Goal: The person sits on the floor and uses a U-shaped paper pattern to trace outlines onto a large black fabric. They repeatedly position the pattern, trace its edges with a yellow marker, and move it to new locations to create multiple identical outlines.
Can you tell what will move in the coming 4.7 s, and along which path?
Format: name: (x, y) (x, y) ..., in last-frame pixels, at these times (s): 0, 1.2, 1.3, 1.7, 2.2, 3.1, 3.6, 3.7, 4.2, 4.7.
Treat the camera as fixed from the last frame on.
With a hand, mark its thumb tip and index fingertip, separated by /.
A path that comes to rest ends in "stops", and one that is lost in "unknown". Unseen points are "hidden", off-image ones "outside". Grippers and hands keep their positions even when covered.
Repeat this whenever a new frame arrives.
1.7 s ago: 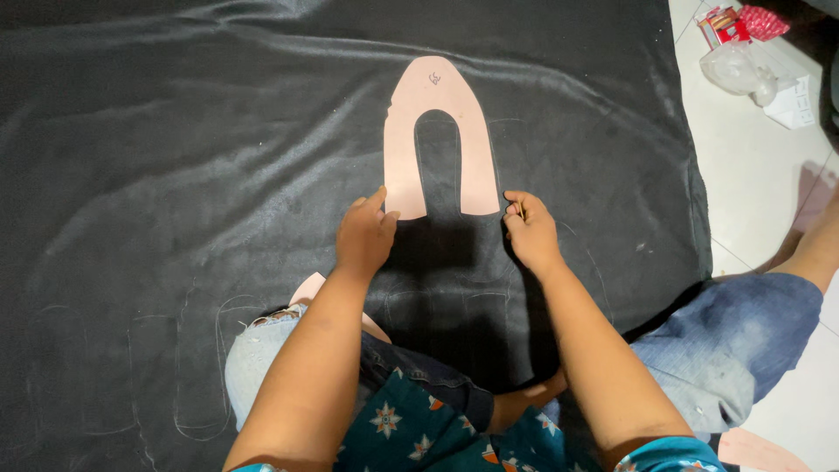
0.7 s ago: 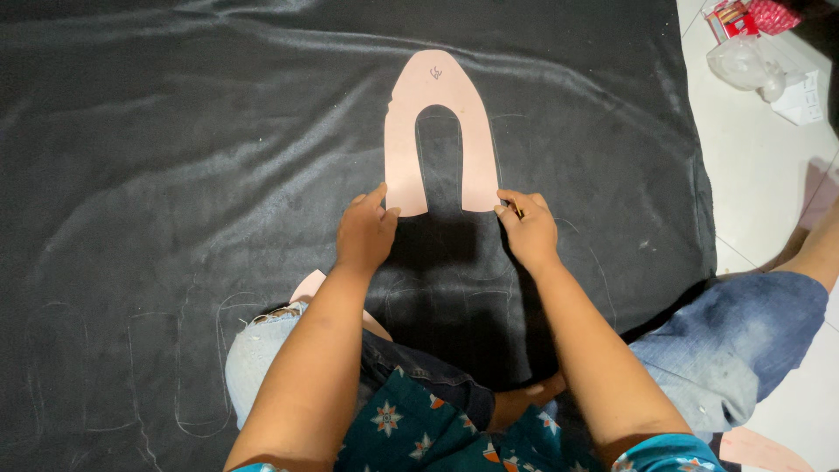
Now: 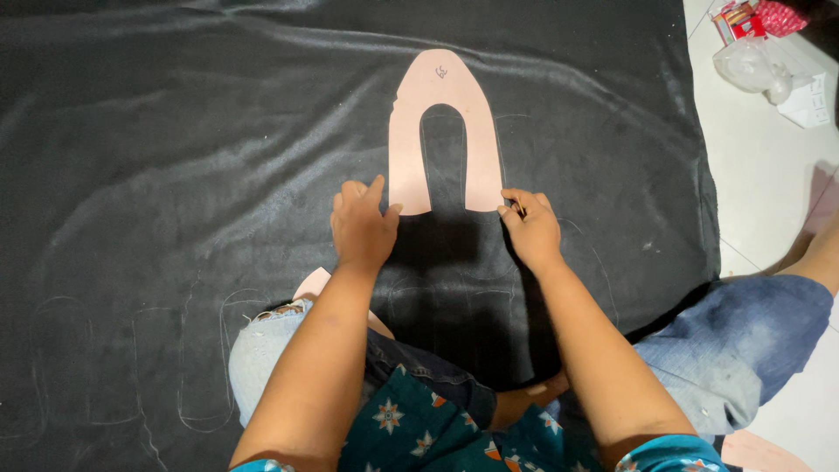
thin yellow marker: (516, 207) (517, 207) (517, 207) (517, 207) (522, 208) (518, 206) (516, 206) (516, 206) (514, 206) (475, 148)
left hand: (396, 208)/(380, 179) (394, 212)/(389, 182) (393, 212)/(390, 182) (394, 212)/(389, 182) (392, 210)/(387, 181) (392, 211)/(389, 183) (387, 210)/(389, 185) (390, 212)/(388, 187) (464, 206)/(431, 163) (471, 210)/(437, 167)
right hand: (501, 210)/(505, 193) (501, 210)/(503, 190) (501, 210)/(503, 192) (501, 211)/(504, 193) (511, 212)/(511, 192) (499, 208)/(508, 197) (498, 208)/(507, 197) (498, 208)/(507, 198) (499, 210)/(509, 196) (475, 152)/(469, 153)

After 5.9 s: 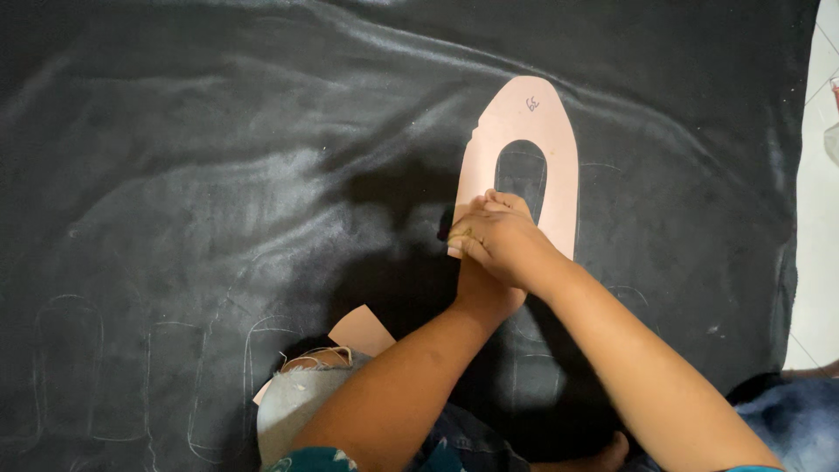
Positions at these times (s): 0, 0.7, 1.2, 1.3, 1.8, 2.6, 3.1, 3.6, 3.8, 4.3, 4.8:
thin yellow marker: (461, 237) (468, 174) (480, 131) (471, 148) (484, 124) (495, 114) (494, 111) (505, 93) (560, 56) (546, 120) (588, 63)
left hand: (530, 253)/(512, 211) (532, 257)/(510, 204) (531, 261)/(499, 195) (531, 259)/(498, 194) (531, 260)/(530, 207) (531, 259)/(530, 209) (532, 259)/(529, 208) (531, 260)/(529, 208) (531, 259)/(530, 206) (527, 163)/(521, 116) (512, 162)/(516, 119)
right hand: (456, 243)/(453, 243) (474, 181)/(467, 180) (477, 130)/(476, 135) (476, 138)/(472, 142) (483, 119)/(482, 123) (492, 113)/(490, 115) (494, 110)/(491, 112) (504, 89)/(504, 89) (535, 64)/(529, 74) (544, 115)/(530, 124) (589, 37)/(569, 40)

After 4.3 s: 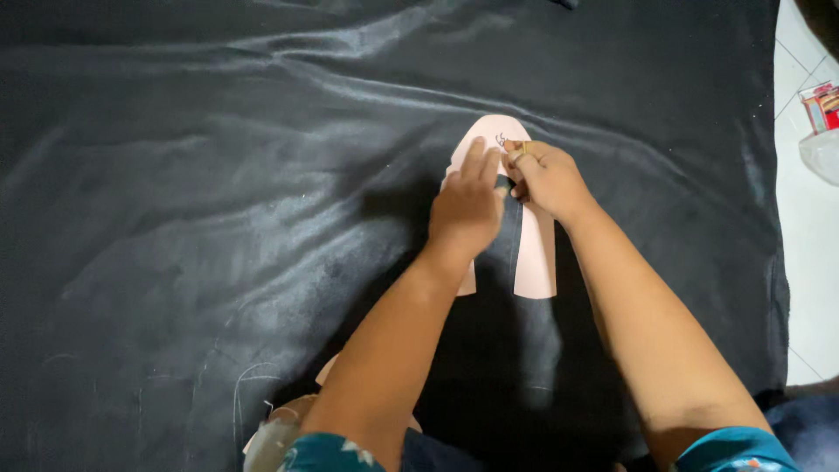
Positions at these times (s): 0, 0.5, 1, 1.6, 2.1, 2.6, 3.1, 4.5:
thin yellow marker: (519, 153) (555, 96) (483, 117) (491, 112) (516, 107) (535, 120) (565, 191) (472, 122)
left hand: (504, 195)/(494, 151) (490, 194)/(490, 154) (503, 201)/(488, 150) (511, 196)/(480, 146) (531, 201)/(494, 150) (535, 202)/(506, 142) (535, 203)/(507, 145) (538, 231)/(522, 168)
right hand: (516, 149)/(505, 157) (553, 73)/(536, 76) (475, 113)/(474, 125) (490, 106)/(492, 115) (513, 99)/(516, 100) (536, 113)/(538, 116) (567, 181)/(568, 188) (474, 119)/(475, 119)

